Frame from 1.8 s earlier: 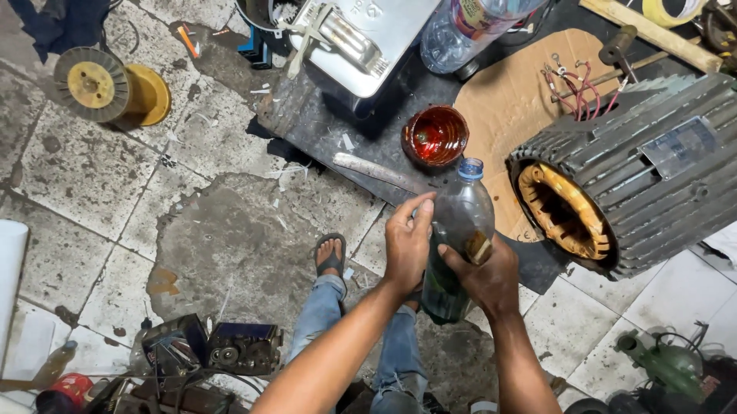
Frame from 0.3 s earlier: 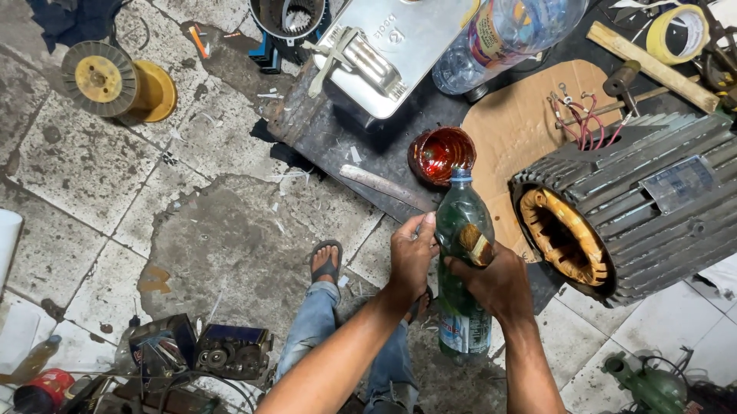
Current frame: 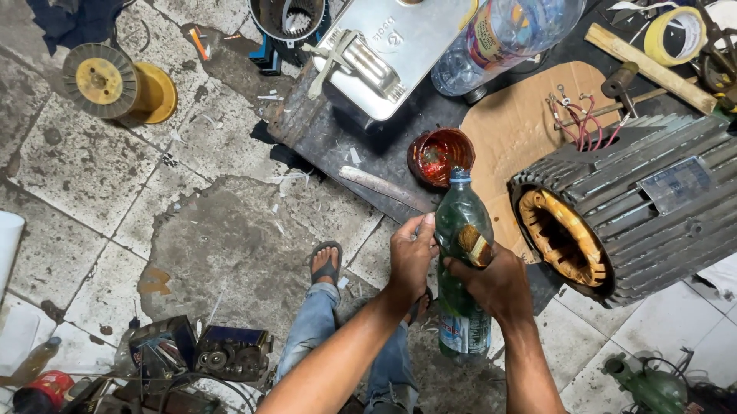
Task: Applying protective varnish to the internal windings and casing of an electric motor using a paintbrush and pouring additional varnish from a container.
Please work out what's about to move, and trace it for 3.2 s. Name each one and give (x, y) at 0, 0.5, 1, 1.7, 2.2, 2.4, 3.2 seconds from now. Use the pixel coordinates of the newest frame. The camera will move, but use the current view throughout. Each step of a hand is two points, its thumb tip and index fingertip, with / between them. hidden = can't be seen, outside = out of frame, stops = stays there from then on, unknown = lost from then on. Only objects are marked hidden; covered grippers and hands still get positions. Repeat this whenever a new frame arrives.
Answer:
greenish plastic bottle: (463, 265) (463, 256) (456, 271) (464, 294) (461, 297) (450, 291) (457, 310)
light blue bottle cap: hidden hidden (447, 241) (472, 275) (473, 296) (470, 297) (488, 338)
orange-handled paintbrush: (476, 246) (489, 274) (475, 319) (481, 345) (479, 356) (472, 363) outside
left hand: (430, 214)/(439, 214) (438, 221)/(445, 213) (484, 263)/(477, 236) (518, 321)/(519, 290) (511, 350)/(525, 332) (519, 372)/(517, 308) outside
right hand: (443, 266)/(461, 258) (453, 269)/(475, 263) (446, 295)/(471, 266) (466, 316)/(490, 293) (457, 315)/(478, 292) (455, 313)/(474, 289) (503, 349)/(509, 317)

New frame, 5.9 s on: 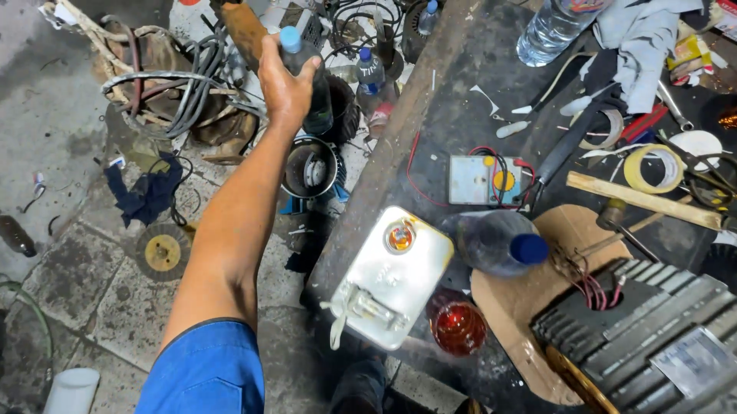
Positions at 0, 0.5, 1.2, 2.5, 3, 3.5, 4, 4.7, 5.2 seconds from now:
light blue bottle cap: (290, 39) (305, 77) (305, 77) hidden hidden hidden hidden hidden hidden
orange-handled paintbrush: hidden hidden (522, 410) outside outside outside (585, 412) outside outside
red-brown varnish cup: (456, 324) (456, 324) (456, 324) outside outside (482, 386) (479, 374) (484, 380) (498, 396)
left hand: (319, 57)/(291, 44) (298, 50)/(250, 32) (394, 391)/(370, 359) outside outside (489, 405)/(461, 370) (481, 389)/(457, 356) (481, 389)/(466, 357) (472, 394)/(486, 377)

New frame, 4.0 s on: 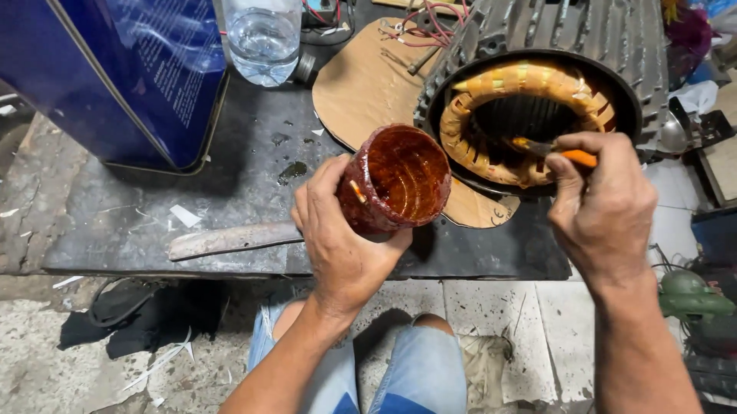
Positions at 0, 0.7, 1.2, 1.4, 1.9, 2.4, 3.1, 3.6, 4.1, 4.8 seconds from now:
orange-handled paintbrush: (544, 149) (605, 223) (475, 230) (512, 228) (557, 173) (541, 167) (478, 211) (562, 164) (647, 134) (613, 232)
red-brown varnish cup: (394, 182) (405, 186) (439, 206) (445, 204) (417, 183) (400, 179) (422, 188) (453, 152) (459, 143) (461, 166)
left hand: (411, 218)/(345, 161) (412, 219)/(360, 160) (406, 252)/(405, 177) (424, 244)/(408, 171) (417, 219)/(373, 159) (415, 216)/(356, 160) (408, 216)/(383, 160) (452, 199)/(412, 123) (451, 202)/(417, 122) (470, 206)/(426, 145)
right hand: (554, 150)/(574, 143) (688, 249)/(643, 251) (485, 236)/(485, 220) (558, 226)/(547, 218) (569, 183)/(579, 173) (567, 176)/(569, 168) (490, 221)/(492, 207) (635, 160)/(622, 160) (675, 172)/(701, 162) (624, 265)/(638, 259)

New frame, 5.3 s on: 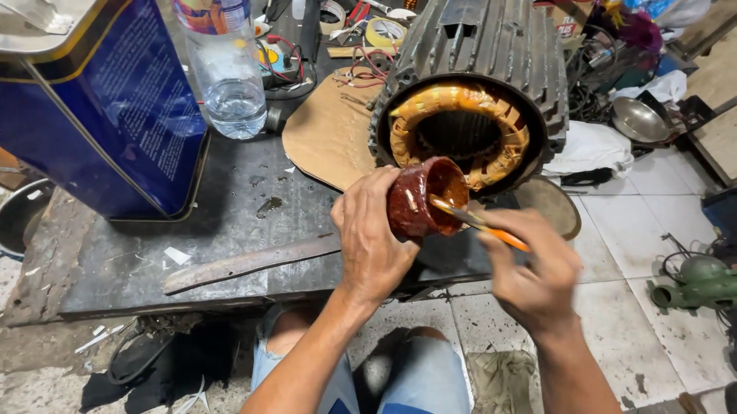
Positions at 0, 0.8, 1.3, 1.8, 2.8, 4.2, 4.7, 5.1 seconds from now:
orange-handled paintbrush: (472, 221) (613, 183) (514, 212) (484, 204) (475, 192) (559, 148) (518, 215) (457, 179)
red-brown varnish cup: (426, 199) (400, 190) (357, 192) (344, 197) (348, 201) (406, 164) (345, 175) (320, 185)
left hand: (410, 239)/(398, 172) (420, 217)/(369, 173) (384, 224)/(315, 177) (369, 226)/(304, 183) (363, 223)/(303, 183) (419, 206)/(367, 151) (372, 207)/(305, 163) (345, 219)/(280, 168)
right hand: (476, 227)/(480, 216) (668, 202)/(670, 193) (526, 243)/(529, 232) (488, 220)/(497, 209) (513, 206)/(523, 193) (575, 175)/(596, 155) (529, 251)/(547, 236) (463, 198)/(468, 186)

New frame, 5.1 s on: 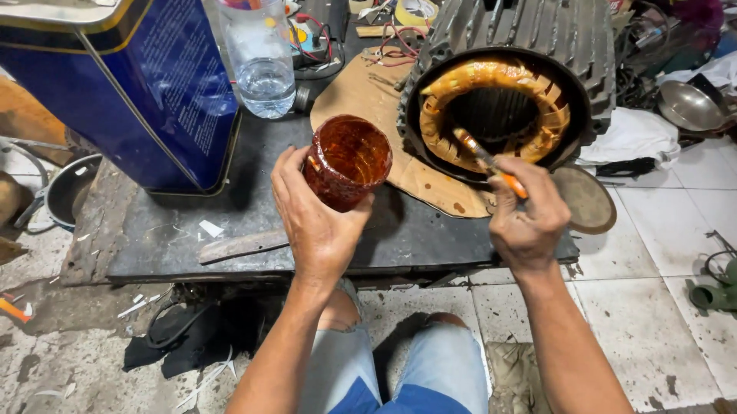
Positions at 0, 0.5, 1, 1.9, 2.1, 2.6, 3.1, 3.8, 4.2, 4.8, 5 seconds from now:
orange-handled paintbrush: (486, 159) (521, 168) (428, 188) (431, 146) (433, 177) (475, 192) (484, 196) (592, 216) (484, 236) (636, 108) (607, 119)
red-brown varnish cup: (346, 162) (351, 164) (399, 173) (359, 157) (355, 157) (356, 161) (362, 163) (394, 170) (443, 204) (469, 161) (486, 157)
left hand: (369, 197)/(307, 144) (368, 204)/(317, 141) (369, 217)/(364, 147) (367, 181)/(320, 143) (373, 181)/(315, 145) (372, 190)/(318, 148) (376, 189)/(323, 146) (394, 194)/(358, 146) (420, 235)/(421, 171) (471, 206)/(427, 148) (487, 204)/(446, 145)
right hand: (492, 178)/(497, 166) (536, 174)/(540, 167) (428, 183)/(422, 176) (435, 190)/(435, 179) (448, 217)/(435, 211) (482, 231)/(489, 218) (477, 237)/(484, 225) (611, 261)/(619, 254) (461, 228)/(458, 218) (696, 112)/(694, 108) (613, 158)/(634, 144)

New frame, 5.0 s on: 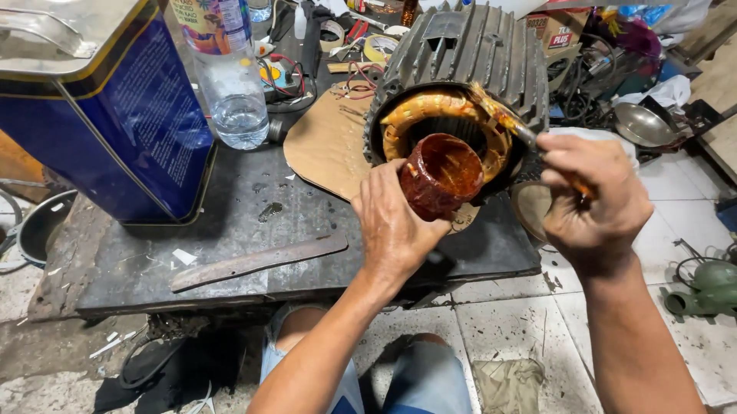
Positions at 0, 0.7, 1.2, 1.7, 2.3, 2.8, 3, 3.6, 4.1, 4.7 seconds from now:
orange-handled paintbrush: (530, 138) (537, 217) (528, 191) (541, 194) (486, 245) (492, 198) (515, 137) (536, 206) (479, 246) (465, 188)
red-brown varnish cup: (440, 176) (440, 178) (438, 182) (441, 187) (435, 224) (405, 197) (400, 188) (396, 193) (376, 185) (335, 192)
left hand: (445, 219)/(403, 166) (444, 225)/(407, 164) (436, 233)/(405, 169) (440, 232)/(410, 174) (430, 243)/(411, 194) (423, 226)/(375, 183) (421, 221)/(368, 176) (417, 220)/(363, 179) (398, 216)/(335, 167) (364, 216)/(300, 183)
right hand: (538, 171)/(555, 158) (546, 256)/(553, 247) (519, 223)/(530, 217) (544, 229)/(552, 220) (481, 256)/(481, 248) (529, 186)/(523, 190) (573, 133)/(571, 136) (549, 236)/(559, 229) (490, 273)/(497, 271) (477, 199)/(485, 189)

